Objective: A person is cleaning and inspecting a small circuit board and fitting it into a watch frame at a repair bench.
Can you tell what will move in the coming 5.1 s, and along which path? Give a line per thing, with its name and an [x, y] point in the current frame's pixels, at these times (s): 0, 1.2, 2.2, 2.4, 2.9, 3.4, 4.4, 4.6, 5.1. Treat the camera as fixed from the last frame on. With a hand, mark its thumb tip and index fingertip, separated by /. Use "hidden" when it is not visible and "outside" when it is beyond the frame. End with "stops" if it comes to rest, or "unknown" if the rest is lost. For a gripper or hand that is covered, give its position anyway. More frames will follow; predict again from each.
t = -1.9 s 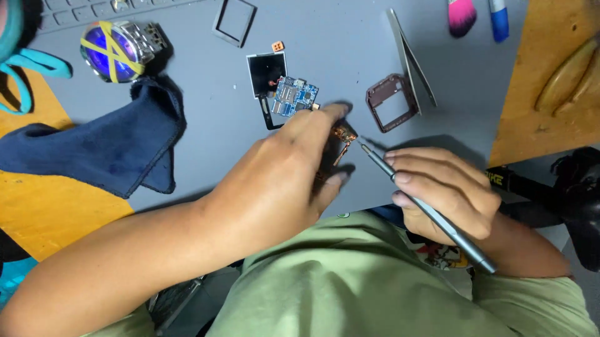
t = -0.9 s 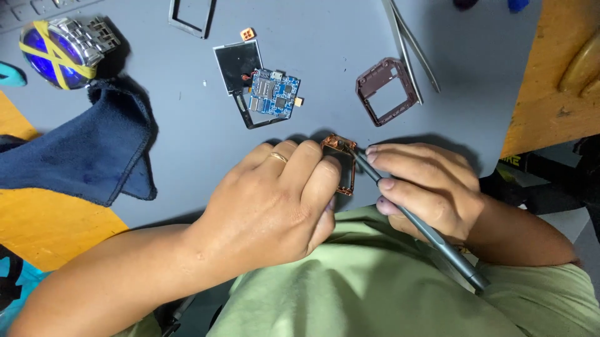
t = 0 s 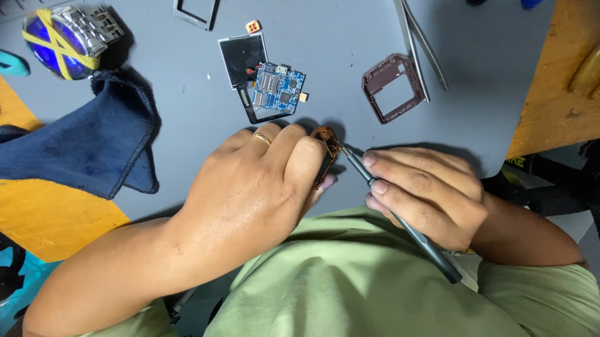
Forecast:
gray precision screwdriver: [401, 215] [391, 231] stops
right hand: [367, 197]/[376, 184] [363, 212]/[370, 200] stops

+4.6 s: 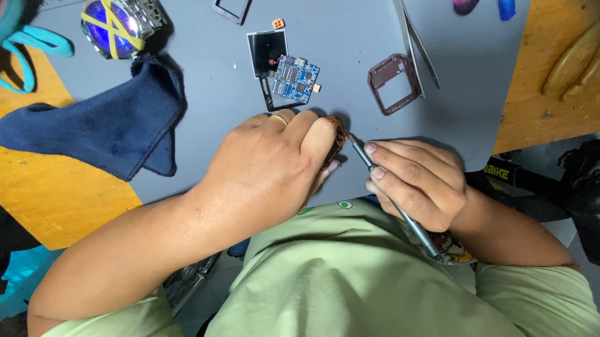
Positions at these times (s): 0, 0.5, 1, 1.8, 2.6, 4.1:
gray precision screwdriver: [394, 197] [392, 196] [389, 196] [391, 197] [390, 193] [456, 148]
left hand: [335, 153]/[319, 136] [334, 155]/[313, 141] [335, 157]/[313, 141] [334, 154]/[315, 138] [333, 154]/[314, 140] [303, 149]/[303, 156]
right hand: [371, 182]/[377, 171] [369, 181]/[375, 171] [368, 181]/[372, 171] [369, 180]/[374, 170] [368, 178]/[372, 166] [373, 144]/[388, 137]

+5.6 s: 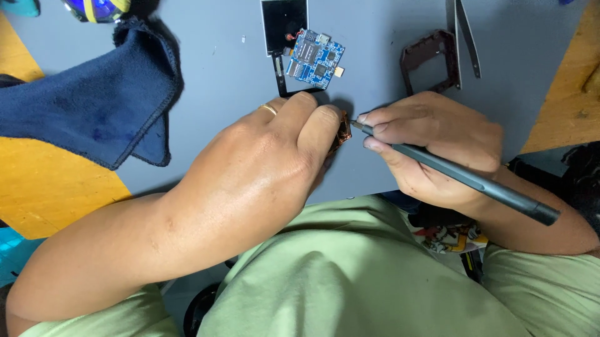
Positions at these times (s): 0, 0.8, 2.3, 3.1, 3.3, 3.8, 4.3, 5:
copper watch frame: [342, 130] [342, 131] [343, 133] [342, 133] [344, 132] [352, 142] [363, 180] [359, 204]
gray precision screwdriver: [455, 171] [457, 169] [453, 169] [456, 168] [456, 171] [585, 198] [571, 34] [595, 21]
left hand: [298, 134]/[313, 141] [293, 138]/[314, 138] [294, 139]/[311, 142] [303, 138]/[313, 142] [296, 139]/[313, 141] [323, 168]/[348, 116] [339, 200]/[354, 162] [330, 183]/[357, 175]
right hand: [363, 138]/[375, 134] [366, 138]/[376, 136] [366, 136]/[374, 136] [368, 136]/[377, 134] [369, 139]/[379, 136] [485, 152]/[478, 137] outside [307, 121]/[269, 26]

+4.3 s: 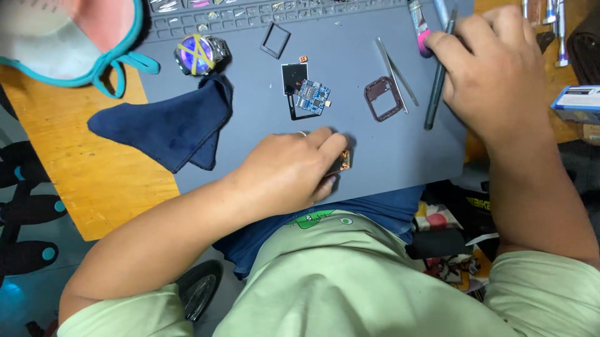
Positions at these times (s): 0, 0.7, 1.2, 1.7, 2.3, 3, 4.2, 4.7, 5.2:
copper watch frame: [343, 161] [340, 166] [337, 170] [309, 69] [309, 68] [312, 68] [316, 79] [315, 84] [317, 91]
gray precision screwdriver: [440, 73] [423, 45] stops
blue circuit board: [312, 96] [308, 100] [315, 101] [360, 38] [328, 76] [324, 85] [320, 88] [318, 92] [321, 99]
left hand: [329, 177]/[336, 148] [322, 164]/[338, 155] [342, 171]/[354, 169] [290, 63]/[299, 48] [298, 77]/[309, 38] [302, 81]/[310, 40] [312, 91]/[318, 48] [313, 90]/[320, 56] [316, 96]/[324, 64]
right hand: [456, 46]/[432, 39] [306, 122]/[286, 70] [323, 102]/[307, 68] [372, 26]/outside [338, 64]/[349, 20] [334, 76]/[350, 32] [329, 74]/[336, 43] [324, 85]/[329, 46] [335, 68]/[335, 51]

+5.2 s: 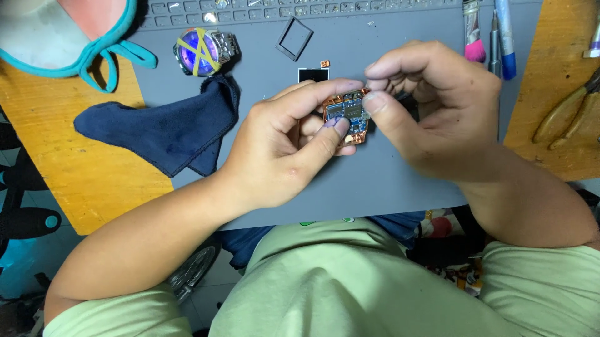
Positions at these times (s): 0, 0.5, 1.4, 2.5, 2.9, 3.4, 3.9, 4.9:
copper watch frame: [346, 117] [348, 120] [348, 121] [341, 125] [336, 118] [336, 115] [336, 117] [336, 124]
left hand: [343, 125]/[359, 88] [345, 128]/[362, 92] [348, 129]/[363, 96] [344, 129]/[360, 97] [340, 127]/[353, 85] [337, 122]/[350, 80] [337, 125]/[350, 81] [341, 128]/[355, 99]
right hand: [371, 90]/[375, 70] [362, 96]/[371, 75] [366, 94]/[371, 83] [361, 100]/[361, 102] [356, 101]/[353, 103] [351, 98]/[356, 102] [354, 95]/[357, 98] [358, 96]/[366, 99]

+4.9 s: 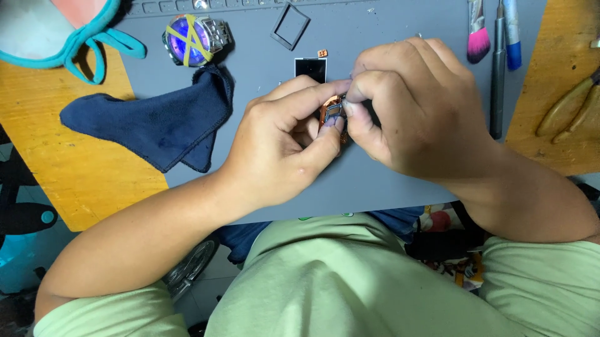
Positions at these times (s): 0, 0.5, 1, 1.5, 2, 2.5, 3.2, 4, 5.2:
copper watch frame: [334, 117] [336, 117] [337, 116] [353, 119] [359, 141] [377, 192] [379, 194] [350, 131] [343, 110]
blue circuit board: [334, 112] [336, 114] [337, 112] [348, 131] [361, 152] [377, 178] [380, 180] hidden hidden
left hand: [339, 121]/[354, 90] [339, 120]/[356, 92] [345, 118]/[360, 86] [344, 133]/[359, 96] [344, 148]/[353, 117] [372, 211]/[377, 187] [374, 213]/[381, 190] [343, 138]/[357, 119] [340, 123]/[349, 103]
right hand: [357, 87]/[366, 90] [354, 91]/[357, 81] [363, 91]/[356, 86] [361, 115]/[376, 95] [387, 154]/[385, 137] [387, 229]/[413, 223] [397, 225]/[416, 227] [376, 129]/[370, 131] [369, 110]/[366, 106]

